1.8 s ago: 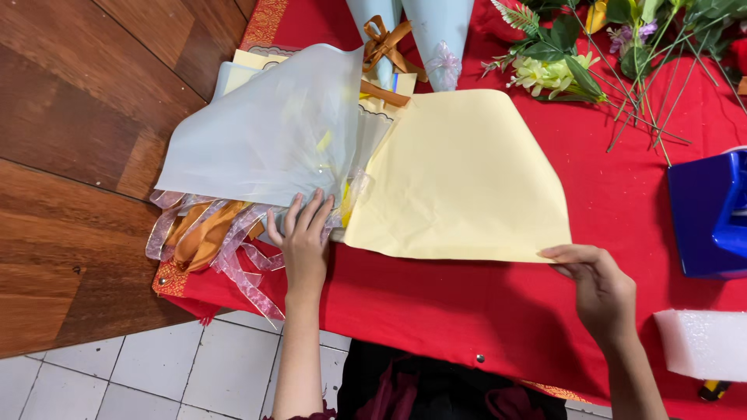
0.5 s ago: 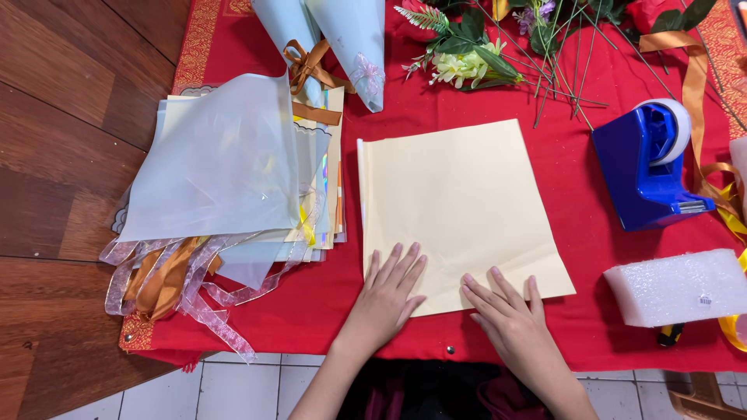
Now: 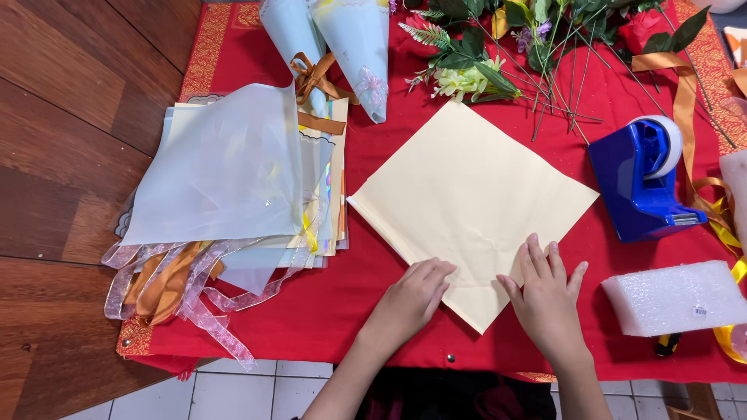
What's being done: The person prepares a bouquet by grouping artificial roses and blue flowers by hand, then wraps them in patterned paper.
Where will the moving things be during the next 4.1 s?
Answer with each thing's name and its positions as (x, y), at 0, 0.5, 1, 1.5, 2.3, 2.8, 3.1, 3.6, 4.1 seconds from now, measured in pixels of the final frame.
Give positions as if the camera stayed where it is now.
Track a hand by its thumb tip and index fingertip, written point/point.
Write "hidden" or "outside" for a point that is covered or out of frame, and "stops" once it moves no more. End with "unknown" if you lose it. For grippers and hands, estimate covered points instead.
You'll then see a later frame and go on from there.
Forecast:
bunch of red rose and blue flowers: hidden outside outside outside outside outside outside (436, 29) (395, 63)
left hand: (445, 287)/(453, 270) (438, 201)/(426, 172) (439, 199)/(429, 169) (440, 198)/(429, 167) (442, 193)/(435, 162) (442, 193)/(435, 162) (443, 193)/(435, 163) (390, 164)/(409, 150) (422, 182)/(430, 160)
right hand: (501, 280)/(525, 245) (447, 198)/(459, 164) (444, 196)/(453, 168) (448, 193)/(454, 171) (536, 105)/(536, 110) (561, 85)/(562, 86) (530, 96)/(531, 95) (438, 172)/(436, 172) (422, 230)/(424, 234)

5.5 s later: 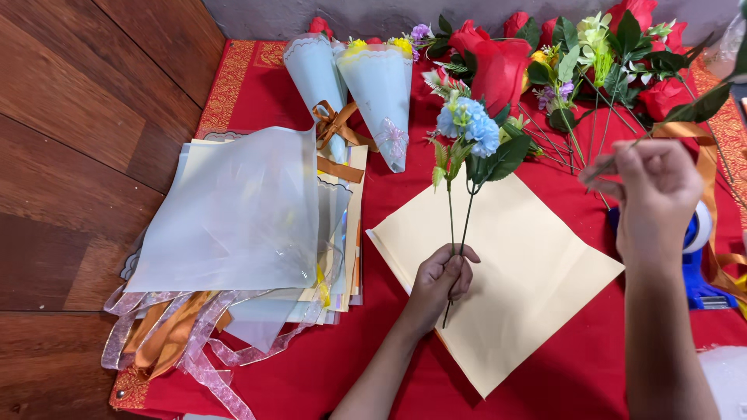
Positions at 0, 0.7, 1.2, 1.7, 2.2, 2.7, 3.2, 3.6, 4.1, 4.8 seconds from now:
bunch of red rose and blue flowers: (473, 146) (507, 179) (484, 188) (490, 195) (523, 222) (517, 228) (512, 222) (530, 226) (530, 225) (572, 250)
left hand: (461, 255)/(476, 263) (468, 259)/(488, 242) (468, 262)/(489, 265) (477, 265)/(490, 279) (498, 285)/(522, 319) (506, 288)/(506, 308) (506, 287)/(518, 306) (511, 292)/(523, 318) (513, 292)/(523, 319) (531, 308)/(540, 332)
right hand: (625, 148)/(630, 153) (481, 270)/(487, 265) (482, 279)/(480, 280) (507, 276)/(502, 254) (521, 275)/(491, 261) (505, 277)/(478, 269) (519, 271)/(490, 257) (532, 266)/(511, 257) (533, 263)/(515, 259) (549, 265)/(551, 239)

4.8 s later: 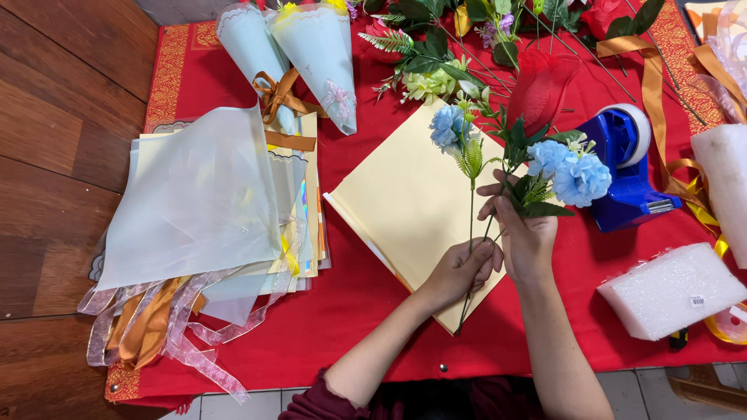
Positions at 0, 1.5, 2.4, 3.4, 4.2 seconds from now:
bunch of red rose and blue flowers: (511, 175) (507, 166) (496, 157) (510, 165) (486, 149)
left hand: (491, 243)/(502, 265) (484, 243)/(485, 262) (478, 238)/(499, 254) (491, 256)/(496, 277) (470, 233)/(489, 243)
right hand: (499, 198)/(499, 172) (496, 214)/(478, 189) (498, 198)/(489, 214) (504, 209)/(487, 207) (486, 200)/(468, 190)

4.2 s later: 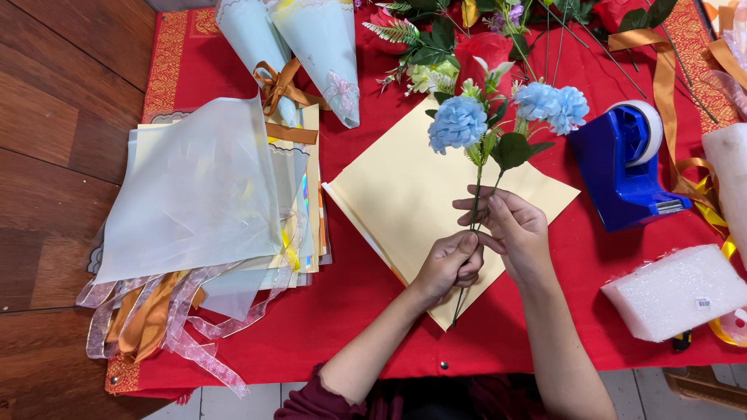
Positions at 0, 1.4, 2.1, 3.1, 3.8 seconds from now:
bunch of red rose and blue flowers: (493, 146) (509, 141) (516, 148) (484, 173) (474, 188)
left hand: (473, 231)/(493, 241) (487, 244)/(496, 268) (482, 246)/(504, 262) (469, 278)/(470, 295) (463, 296)/(466, 313)
right hand: (492, 198)/(473, 188) (502, 196)/(490, 190) (499, 208)/(497, 202) (686, 180)/(688, 178) (689, 172)/(692, 176)

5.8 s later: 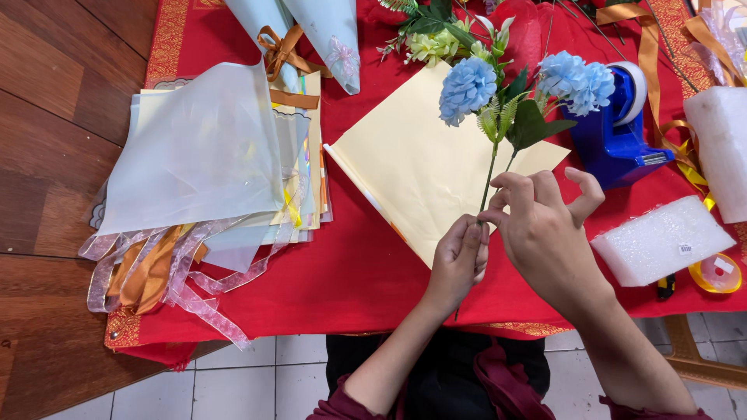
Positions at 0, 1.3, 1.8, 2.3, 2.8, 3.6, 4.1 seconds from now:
bunch of red rose and blue flowers: (508, 126) (515, 131) (567, 158) (514, 133) (484, 119) (482, 121) (493, 130)
left hand: (478, 224)/(482, 244) (483, 237)/(489, 257) (507, 268)/(506, 286) (482, 237)/(488, 259) (466, 219)/(475, 239) (461, 222)/(469, 240) (471, 230)/(483, 247)
right hand: (484, 208)/(500, 186) (489, 227)/(489, 226) (515, 267)/(489, 226) (486, 231)/(485, 203) (487, 244)/(486, 201) (500, 246)/(489, 219) (479, 211)/(477, 211)

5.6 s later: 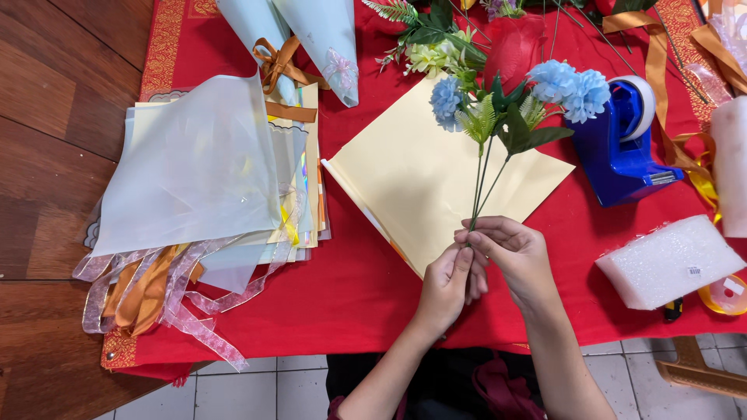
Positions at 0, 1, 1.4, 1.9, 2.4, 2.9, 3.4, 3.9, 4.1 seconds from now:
cream wrapping paper sheet: (446, 178) (446, 178) (444, 187) (461, 200) (465, 200) stops
bunch of red rose and blue flowers: (496, 128) (440, 134) (446, 143) (459, 155) stops
left hand: (467, 248)/(485, 265) (436, 271)/(426, 230) (440, 281)/(430, 238) (457, 298)/(451, 252) (458, 282)/(452, 243) (465, 284)/(459, 247) stops
right hand: (467, 235)/(468, 220) (432, 208)/(431, 197) (442, 226)/(446, 208) (456, 269)/(454, 237) (466, 273)/(462, 240) (467, 275)/(461, 238) (481, 273)/(475, 242) (528, 264)/(551, 237) (525, 271)/(527, 241)

